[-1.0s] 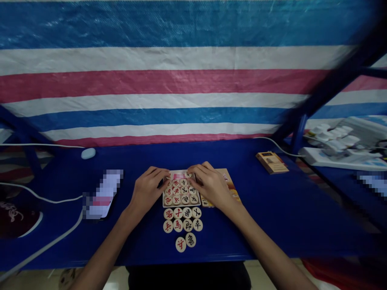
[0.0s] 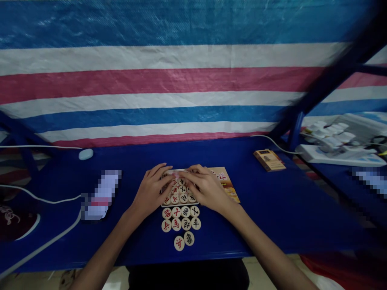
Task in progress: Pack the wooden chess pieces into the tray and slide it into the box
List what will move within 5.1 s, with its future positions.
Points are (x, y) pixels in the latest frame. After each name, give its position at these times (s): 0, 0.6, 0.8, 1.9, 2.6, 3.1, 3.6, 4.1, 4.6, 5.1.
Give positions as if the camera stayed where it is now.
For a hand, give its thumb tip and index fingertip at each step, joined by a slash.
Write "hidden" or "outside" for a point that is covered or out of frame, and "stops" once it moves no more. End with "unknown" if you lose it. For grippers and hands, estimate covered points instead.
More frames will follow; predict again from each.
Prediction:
wooden red soldier chess piece: (179, 242) (179, 242) (179, 242) (178, 250) (174, 210) (174, 208) (171, 174) stops
wooden black elephant chess piece: (189, 238) (189, 238) (189, 238) (190, 250) (185, 207) (185, 205) (181, 174) stops
left hand: (172, 183)/(177, 178) (166, 182)/(171, 181) (156, 220)/(165, 214) (173, 254)/(175, 242) (171, 216)/(172, 204) (171, 212)/(172, 202) (170, 177)/(173, 171) (170, 178)/(173, 172) (169, 176)/(169, 176) (173, 180)/(176, 179)
right hand: (189, 181)/(179, 171) (194, 182)/(184, 172) (206, 224)/(197, 214) (196, 257)/(190, 245) (188, 215)/(186, 203) (189, 212)/(186, 198) (183, 177)/(180, 169) (185, 176)/(181, 173) (184, 176)/(183, 177) (183, 176)/(183, 177)

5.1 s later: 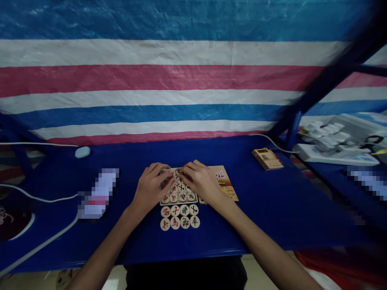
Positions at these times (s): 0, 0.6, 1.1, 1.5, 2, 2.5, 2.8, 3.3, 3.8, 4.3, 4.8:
wooden red soldier chess piece: (165, 224) (165, 224) (165, 224) (165, 224) (165, 224) (165, 224) (165, 224) (163, 227) (175, 212) (174, 210) (172, 208)
wooden black soldier chess piece: (195, 222) (195, 222) (195, 222) (195, 222) (195, 222) (195, 222) (195, 222) (196, 224) (186, 211) (184, 209) (182, 209)
left hand: (172, 179)/(175, 178) (178, 188)/(184, 184) (178, 188)/(184, 184) (178, 189)/(184, 184) (177, 186)/(182, 174) (170, 184)/(177, 173) (156, 230)/(161, 221) (161, 232)/(161, 229) (171, 219)/(166, 227) (170, 216)/(166, 224) (171, 215)/(167, 221)
right hand: (182, 174)/(182, 175) (184, 173)/(182, 175) (182, 173)/(181, 172) (182, 173)/(181, 175) (189, 170)/(186, 170) (194, 172)/(188, 169) (202, 223)/(198, 214) (201, 231)/(198, 224) (190, 220)/(189, 213) (188, 218)/(187, 214) (187, 218)/(185, 214)

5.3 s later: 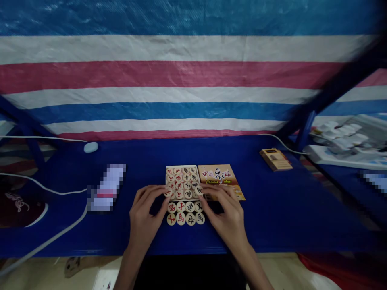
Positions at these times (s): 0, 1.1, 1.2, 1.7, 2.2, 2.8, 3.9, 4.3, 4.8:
round wooden chess piece, red character: (172, 207) (172, 207) (172, 207) (172, 207) (172, 207) (171, 208) (180, 201) (179, 194) (180, 193)
wooden black advisor chess piece: (199, 206) (199, 206) (199, 206) (199, 206) (199, 206) (199, 207) (191, 200) (193, 193) (189, 192)
left hand: (166, 198)/(168, 191) (166, 197)/(172, 188) (166, 198)/(172, 189) (165, 197)/(171, 187) (168, 216)/(171, 208) (168, 217)/(172, 210) (177, 210)/(177, 207) (176, 203)/(177, 197) (178, 199)/(182, 193)
right hand: (204, 197)/(202, 192) (201, 199)/(194, 192) (202, 199)/(194, 192) (205, 199)/(197, 191) (209, 218)/(205, 209) (204, 215)/(202, 213) (196, 209)/(191, 195) (198, 201)/(194, 190) (193, 199)/(189, 193)

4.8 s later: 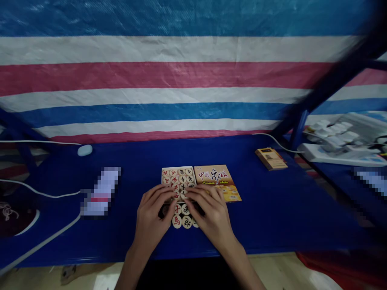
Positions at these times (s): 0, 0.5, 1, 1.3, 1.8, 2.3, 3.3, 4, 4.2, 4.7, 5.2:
wooden red advisor chess piece: (167, 223) (167, 223) (164, 232) (165, 232) (175, 208) (175, 207) (175, 207) (166, 185) stops
wooden black horse chess piece: (196, 221) (196, 221) (199, 228) (201, 228) (186, 206) (185, 206) (186, 208) (192, 185) stops
wooden black soldier chess piece: hidden (194, 209) (194, 209) (194, 209) (194, 209) (194, 209) (194, 209) (194, 209) (194, 209) (194, 209) (198, 218)
left hand: (174, 202)/(178, 196) (161, 219)/(167, 212) (162, 238)/(166, 231) (160, 238)/(160, 226) (172, 215)/(171, 208) (173, 214)/(174, 211) (171, 216)/(171, 217) (164, 192)/(167, 187) (164, 195)/(168, 185) (158, 204)/(162, 192) (162, 224)/(166, 214)
right hand: (189, 201)/(185, 195) (204, 215)/(198, 208) (205, 239)/(200, 229) (203, 233)/(202, 226) (189, 214)/(186, 206) (189, 213)/(189, 214) (189, 217)/(189, 216) (195, 191)/(191, 189) (196, 193)/(190, 188) (203, 219)/(197, 208) (202, 226)/(199, 214)

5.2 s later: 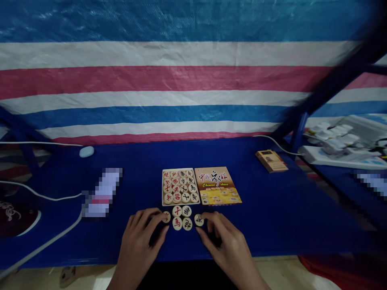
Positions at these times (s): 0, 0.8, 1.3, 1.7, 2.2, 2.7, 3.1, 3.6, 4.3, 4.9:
wooden red soldier chess piece: (166, 217) (178, 208) (177, 208) (177, 210) (176, 208) (176, 207) (170, 197) (175, 187) stops
wooden black soldier chess piece: (199, 220) (189, 207) (188, 209) (188, 208) (187, 207) (187, 206) (193, 197) (184, 186) stops
left hand: (163, 225)/(167, 215) (174, 213)/(178, 200) (173, 216)/(176, 201) (173, 216)/(177, 204) (173, 214)/(176, 203) (173, 213)/(176, 202) (168, 204)/(169, 193) (171, 193)/(177, 182) (168, 216)/(174, 209) (173, 232)/(178, 227)
right hand: (203, 228)/(200, 215) (192, 213)/(189, 201) (190, 215)/(188, 202) (189, 216)/(185, 201) (191, 215)/(187, 198) (191, 214)/(186, 198) (195, 204)/(191, 191) (191, 192)/(184, 179) (196, 217)/(190, 207) (196, 235)/(190, 219)

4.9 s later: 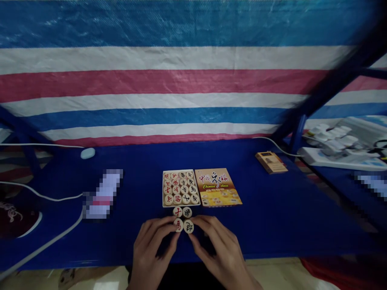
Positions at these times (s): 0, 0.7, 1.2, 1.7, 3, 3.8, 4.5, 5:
wooden red horse chess piece: (178, 226) (177, 210) (177, 210) (176, 211) (166, 178) (167, 180) stops
wooden black cannon chess piece: (189, 226) (188, 209) (187, 210) (187, 211) (190, 178) stops
left hand: (173, 233)/(179, 228) (174, 217)/(175, 218) (173, 218)/(174, 219) (174, 218)/(174, 221) (165, 179)/(167, 176) (163, 181)/(169, 178) (156, 202)/(161, 197) (174, 221)/(178, 211)
right hand: (196, 236)/(190, 220) (193, 218)/(190, 209) (193, 219)/(191, 219) (193, 219)/(191, 217) (193, 182)/(191, 179) (196, 185)/(186, 179) (209, 201)/(201, 188) (193, 221)/(190, 212)

